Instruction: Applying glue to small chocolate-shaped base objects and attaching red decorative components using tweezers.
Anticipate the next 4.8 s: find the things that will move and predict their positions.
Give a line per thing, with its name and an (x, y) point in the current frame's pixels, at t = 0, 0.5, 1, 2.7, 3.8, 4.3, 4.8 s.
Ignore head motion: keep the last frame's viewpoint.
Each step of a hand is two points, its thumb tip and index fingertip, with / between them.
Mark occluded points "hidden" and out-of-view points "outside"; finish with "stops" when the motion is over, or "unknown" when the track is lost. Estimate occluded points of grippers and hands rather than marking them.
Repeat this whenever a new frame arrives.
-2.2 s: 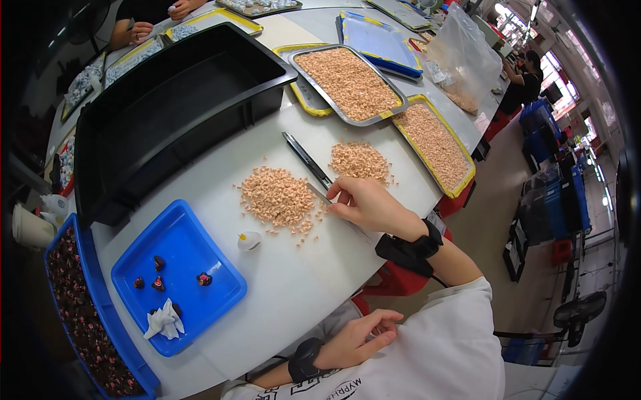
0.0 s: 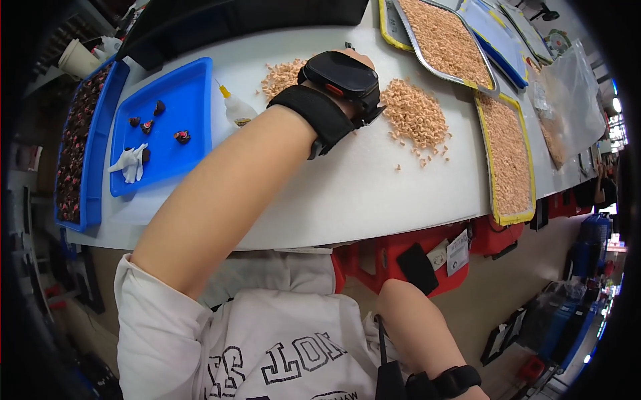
black utility knife: (350, 48) (377, 62) (394, 204) (372, 208) (339, 263) (289, 266) (394, 148)
metal tweezers: hidden hidden hidden hidden (421, 258) (371, 285) (423, 176)
left hand: (377, 95)/(350, 86) (369, 91)/(346, 94) (327, 211)/(336, 187) (323, 186)/(333, 176) (323, 248)/(335, 250) (266, 249)/(254, 248) (67, 256)/(118, 244)

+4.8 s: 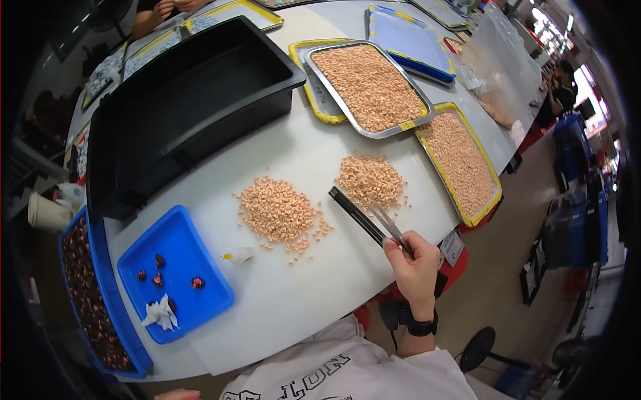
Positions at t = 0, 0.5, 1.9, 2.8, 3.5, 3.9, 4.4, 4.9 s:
black utility knife: (361, 218) (334, 212) (339, 206) (339, 207) (334, 209) (331, 205) (325, 199) (322, 194)
metal tweezers: (393, 231) (349, 234) (381, 269) (380, 266) (375, 269) (372, 264) (371, 260) (368, 256)
left hand: outside/(196, 388) outside/(209, 379) outside/(198, 383) (325, 245)/(348, 207) (335, 228)/(345, 209) (331, 222)/(338, 205) (330, 220)/(335, 199) (325, 216)/(335, 192)
right hand: (389, 241)/(394, 248) (358, 246)/(371, 253) (391, 289)/(398, 283) (387, 279)/(391, 274) (381, 282)/(387, 277) (380, 278)/(386, 273) (378, 274)/(383, 268) (374, 271)/(379, 265)

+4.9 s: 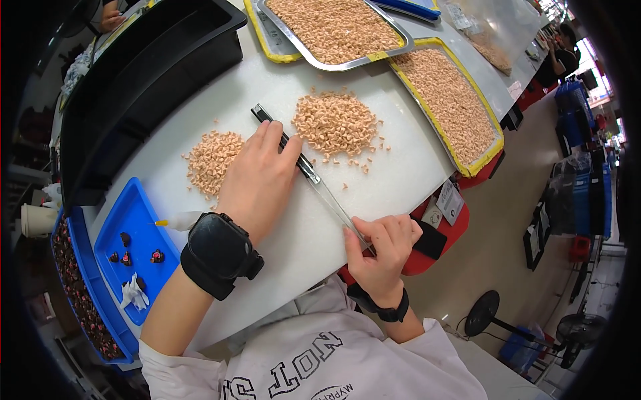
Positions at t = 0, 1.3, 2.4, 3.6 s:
metal tweezers: (343, 214) (336, 204) (337, 202) (324, 192)
left hand: (287, 167)/(295, 138) (283, 162)/(286, 128) (283, 162)/(286, 132) (296, 166)/(284, 136)
right hand: (351, 231)/(356, 225) (352, 228)/(360, 235) (356, 230)/(364, 236) (334, 204)/(343, 207)

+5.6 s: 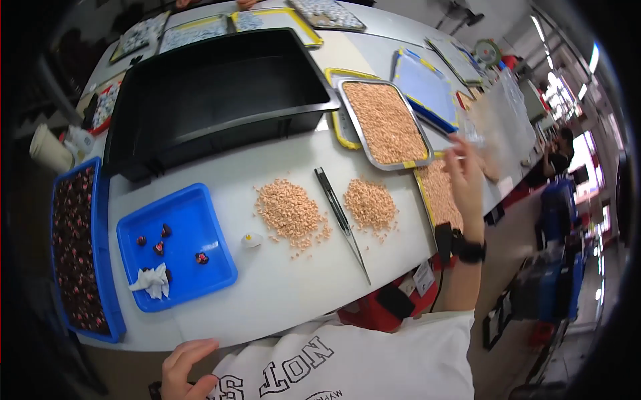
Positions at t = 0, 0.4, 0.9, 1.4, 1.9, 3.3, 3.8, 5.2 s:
metal tray of beige pieces: (386, 123) (383, 126) (398, 131) (442, 188) (443, 202) stops
left hand: (221, 379)/(215, 345) (197, 358)/(198, 328) (201, 348)/(202, 321) (217, 350)/(219, 325) unknown
right hand: (451, 150)/(451, 143) (414, 159)/(403, 160) (427, 169)/(418, 167) (472, 233)/(465, 230) (473, 242)/(465, 241) (432, 210)/(442, 188) (489, 245)/(484, 229) (442, 295)/(427, 283)

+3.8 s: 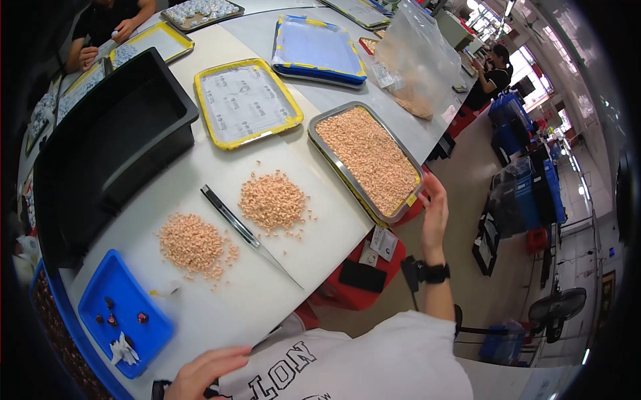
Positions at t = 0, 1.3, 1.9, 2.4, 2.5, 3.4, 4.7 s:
left hand: outside/(245, 350) (370, 128)/(376, 135) (389, 150)/(393, 139) (374, 156)/(373, 122) (371, 160)/(369, 127) (406, 181)/(404, 147) (367, 157)/(350, 121)
right hand: (436, 197)/(425, 178) (399, 266)/(379, 256) (360, 224)/(354, 217) (388, 257)/(367, 245) (391, 256)/(368, 246) (426, 233)/(423, 217) (367, 149)/(370, 125)

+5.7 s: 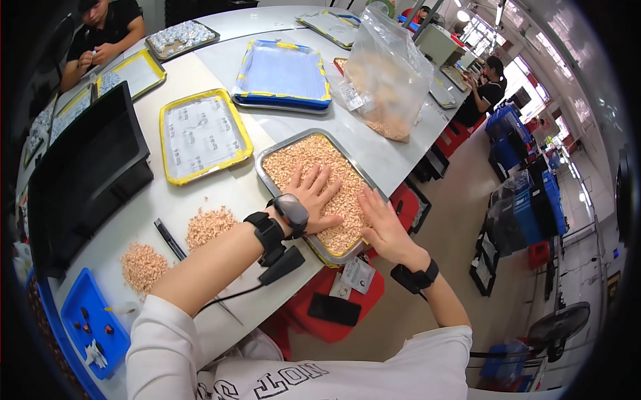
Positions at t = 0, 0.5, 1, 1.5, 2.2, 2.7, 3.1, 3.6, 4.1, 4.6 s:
crumpled white tissue: (95, 355) (95, 355) (95, 355) (95, 355) (95, 355) (95, 355) (95, 355) (90, 356) (134, 368) (137, 367)
small glue bottle with yellow tip: (124, 309) (124, 309) (124, 309) (124, 309) (124, 309) (124, 309) (124, 309) (121, 310) (136, 344) (159, 320)
right hand: (358, 234)/(361, 197) (401, 210)/(408, 189) (399, 210)/(393, 198) (391, 184)/(390, 178) (345, 330)/(308, 315) outside (194, 394)/(175, 366) (128, 315)/(118, 297) (135, 352)/(139, 320) (164, 316)/(153, 302)

